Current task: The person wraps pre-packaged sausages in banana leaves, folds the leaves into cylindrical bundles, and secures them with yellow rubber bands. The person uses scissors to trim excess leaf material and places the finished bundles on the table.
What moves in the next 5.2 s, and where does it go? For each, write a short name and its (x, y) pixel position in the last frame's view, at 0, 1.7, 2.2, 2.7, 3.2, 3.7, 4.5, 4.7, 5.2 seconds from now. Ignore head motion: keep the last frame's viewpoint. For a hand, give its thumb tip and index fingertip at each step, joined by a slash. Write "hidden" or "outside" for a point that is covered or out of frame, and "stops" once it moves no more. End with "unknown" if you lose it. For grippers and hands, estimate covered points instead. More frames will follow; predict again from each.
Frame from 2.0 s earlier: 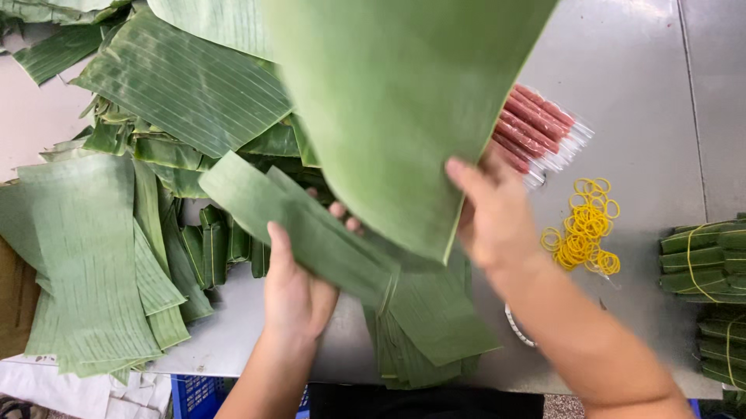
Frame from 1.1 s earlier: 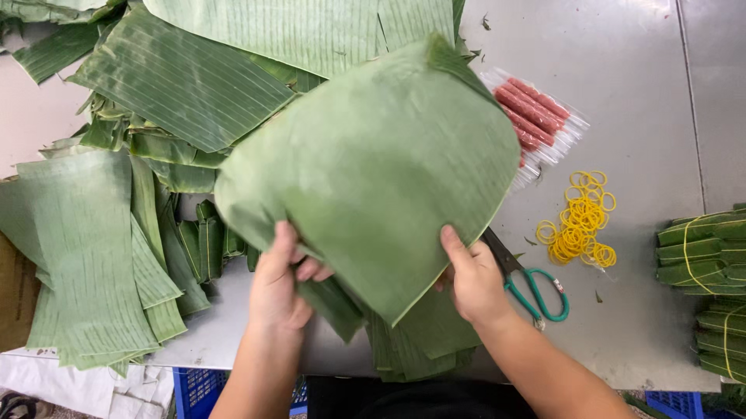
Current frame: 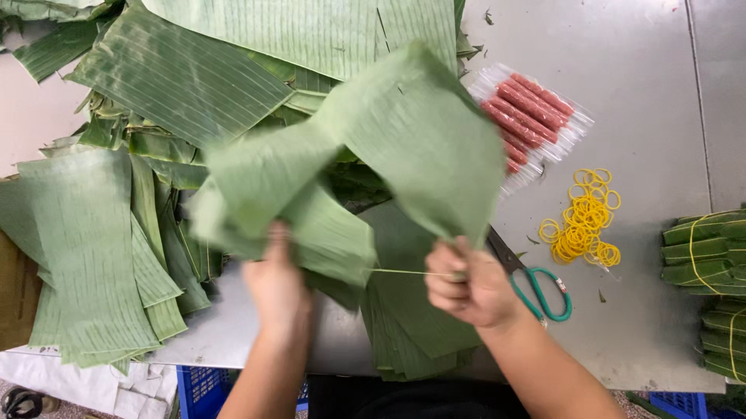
banana leaf wrapper: (408, 145) (568, 131) (327, 239) (74, 360) (214, 248) (405, 308) (415, 262) (416, 262) (417, 257)
cut banana leaf sheet: (414, 285) (414, 285) (414, 285) (414, 285) (415, 271) (401, 213) (401, 213) (410, 205) (422, 203)
plastic-wrapped sausage: hidden (479, 153) (479, 153) (479, 153) (479, 153) (479, 153) (470, 148) (467, 146) (471, 171)
right hand: (464, 240)/(471, 268) (535, 264)/(506, 292) (444, 295)/(433, 300) (389, 339)/(386, 325) (426, 262)/(446, 215) (428, 336)/(411, 312) (475, 178)/(489, 166) (476, 161)/(486, 153) (487, 191)/(498, 188)

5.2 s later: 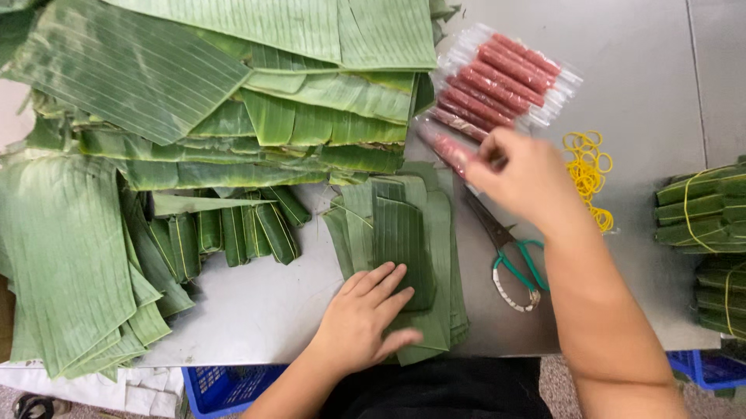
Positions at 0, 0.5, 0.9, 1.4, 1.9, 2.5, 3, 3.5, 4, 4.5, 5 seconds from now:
banana leaf wrapper: (400, 247) (403, 243) (403, 243) (405, 244) (405, 257) (394, 220) (393, 266) (402, 278) (400, 271) (389, 240) (388, 247)
cut banana leaf sheet: (402, 189) (402, 189) (402, 189) (402, 189) (402, 189) (402, 189) (393, 214) (392, 220) (390, 220) (385, 204) hidden
plastic-wrapped sausage: (452, 151) (408, 284) (405, 279) (410, 273) hidden hidden hidden hidden hidden hidden hidden
left hand: (418, 339)/(408, 287) (382, 283)/(385, 267) (374, 278)/(366, 280) (407, 308)/(400, 278) (400, 290)/(398, 270) (387, 239)/(383, 224) (394, 332)/(407, 310) (398, 274)/(396, 259) (389, 282)/(388, 263) (383, 251)/(378, 232) (393, 266)/(380, 230)
right hand: (470, 172)/(482, 168) (434, 294)/(425, 277) (437, 278)/(452, 291) (435, 302)/(424, 274) (421, 287)/(418, 265) (413, 247)/(401, 229) (411, 290)/(400, 265) (418, 302)/(413, 276) (408, 289)/(408, 266) (399, 256)/(394, 234) (408, 262)/(397, 219)

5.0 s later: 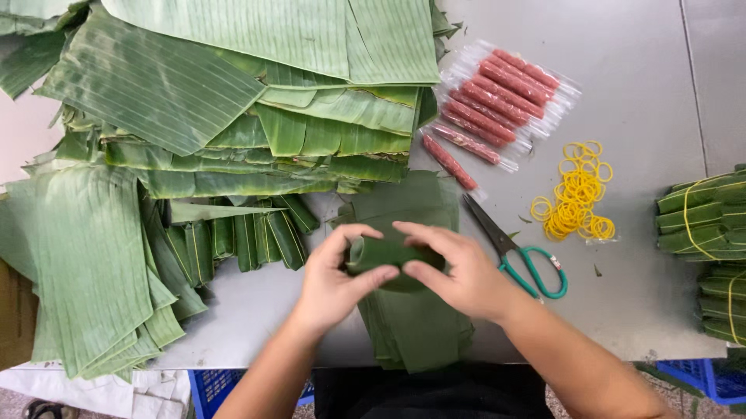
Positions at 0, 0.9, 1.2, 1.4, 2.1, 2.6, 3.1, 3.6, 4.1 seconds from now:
banana leaf wrapper: (390, 254) (421, 285) (429, 307) (431, 308) (436, 327) (448, 328) (457, 328) (483, 306) (455, 296)
left hand: (395, 272)/(382, 237) (415, 351)/(411, 242) (430, 341)/(424, 259) (421, 349)/(439, 274) (427, 333)/(451, 281) (423, 315)/(456, 303) (435, 362)/(456, 293) (471, 347)/(466, 266) (455, 350)/(442, 250)
right hand: (409, 268)/(398, 227) (432, 340)/(417, 278) (428, 324)/(409, 280) (421, 323)/(417, 303) (424, 345)/(413, 309) (425, 330)/(416, 299) (456, 298)/(446, 295) (491, 269)/(464, 267) (548, 212)/(555, 205)

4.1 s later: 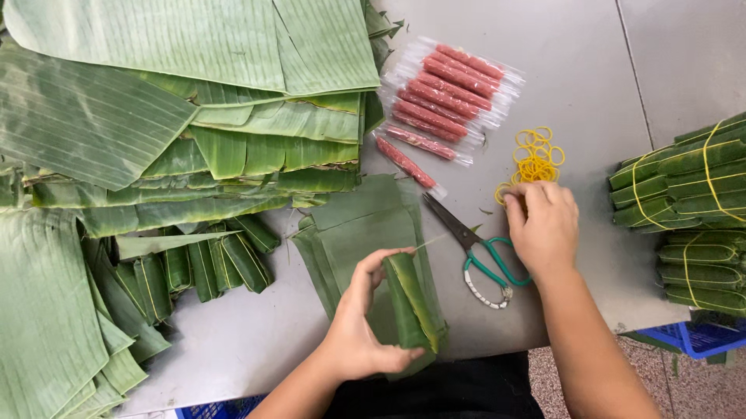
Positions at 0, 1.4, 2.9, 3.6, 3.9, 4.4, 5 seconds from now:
banana leaf wrapper: (410, 300) (383, 278) (226, 290) (153, 279) stops
large banana leaf: (169, 37) (169, 37) (169, 37) (238, 79) (274, 110) (237, 57) (258, 69)
wide torn banana leaf piece: hidden hidden hidden hidden hidden (62, 329) outside
left hand: (421, 352)/(400, 253) (376, 303)/(380, 234) (257, 333)/(215, 256) (245, 252)/(298, 222) (194, 208)/(267, 169) (38, 342)/outside (78, 318)/(42, 294)
right hand: (506, 200)/(512, 193) (403, 333)/(409, 321) (339, 209)/(333, 204) (290, 24)/(277, 13) (369, 111)/(353, 102) (317, 154)/(306, 144) (362, 154)/(352, 147)

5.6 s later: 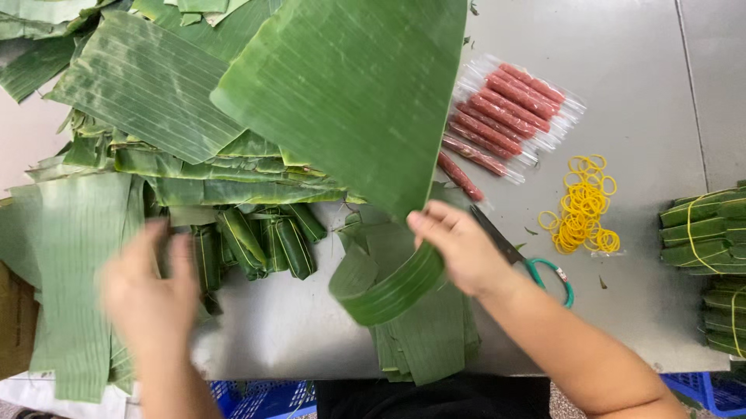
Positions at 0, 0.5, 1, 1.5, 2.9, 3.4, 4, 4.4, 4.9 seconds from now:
large banana leaf: (356, 93) (286, 146) (334, 175) (374, 172) (233, 193) (347, 186) (391, 192) (409, 243) (408, 234)
long banana leaf strip: (379, 297) (394, 344) (423, 185) (301, 247) (104, 223) (221, 206) (269, 199) (326, 199) (329, 194)
left hand: (184, 236)/(163, 228) (294, 207)/(305, 194) (324, 243)/(336, 223) (319, 246)/(334, 230) (257, 222)/(260, 206) (351, 245)/(375, 239) (393, 259)/(399, 252) (408, 269)/(417, 255) (406, 262)/(429, 248)
right hand: (416, 219)/(411, 227) (446, 298)/(444, 305) (493, 296)/(476, 276) (419, 269)/(420, 283) (511, 195)/(483, 209) (419, 290)/(401, 292) (404, 302)/(396, 319) (449, 275)/(427, 263) (426, 293)/(460, 226)

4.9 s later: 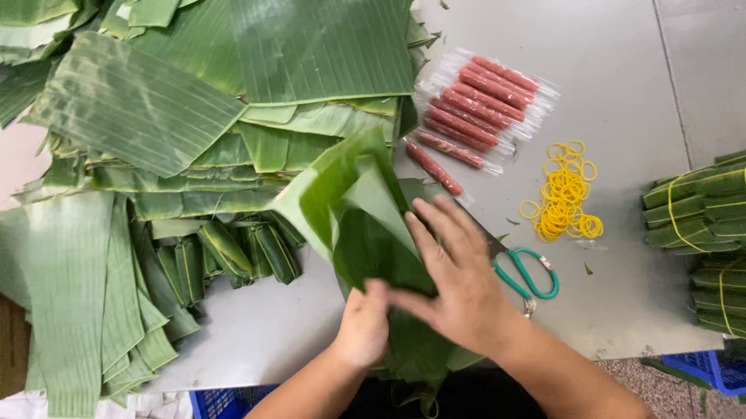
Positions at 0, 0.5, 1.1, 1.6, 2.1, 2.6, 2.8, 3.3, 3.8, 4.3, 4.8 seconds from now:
plastic-wrapped sausage: (434, 169) (434, 169) (434, 169) (434, 169) (434, 169) (434, 169) (434, 169) (434, 169) (434, 169) (434, 169) (463, 170)
green-handled scissors: (508, 257) (528, 316) (563, 388) (561, 356) (630, 336) (655, 308) stops
large banana leaf: (373, 239) (310, 244) (443, 349) (472, 314) (347, 285) (259, 317) (202, 351) outside (181, 328) (413, 322) (428, 300)
banana leaf trimmings: hidden hidden hidden hidden (531, 290) (528, 280) (531, 282) outside hidden hidden hidden
left hand: (379, 265)/(404, 249) (326, 253)/(335, 244) (506, 320)/(494, 294) (532, 322)/(512, 302) (406, 290)/(404, 260) (299, 337)/(261, 242) (206, 370)/(174, 284) (48, 392)/(72, 349) (308, 370)/(310, 314) (396, 308)/(404, 299) (441, 386)/(445, 327)
right hand: (399, 295)/(421, 226) (549, 349)/(552, 311) (542, 417)/(542, 382) (563, 369)/(535, 376) (613, 360)/(639, 353) (531, 295)/(549, 279) (530, 282)/(535, 268) (451, 379)/(434, 351) outside/(395, 340) (472, 413)/(447, 369) (466, 187)/(483, 175)

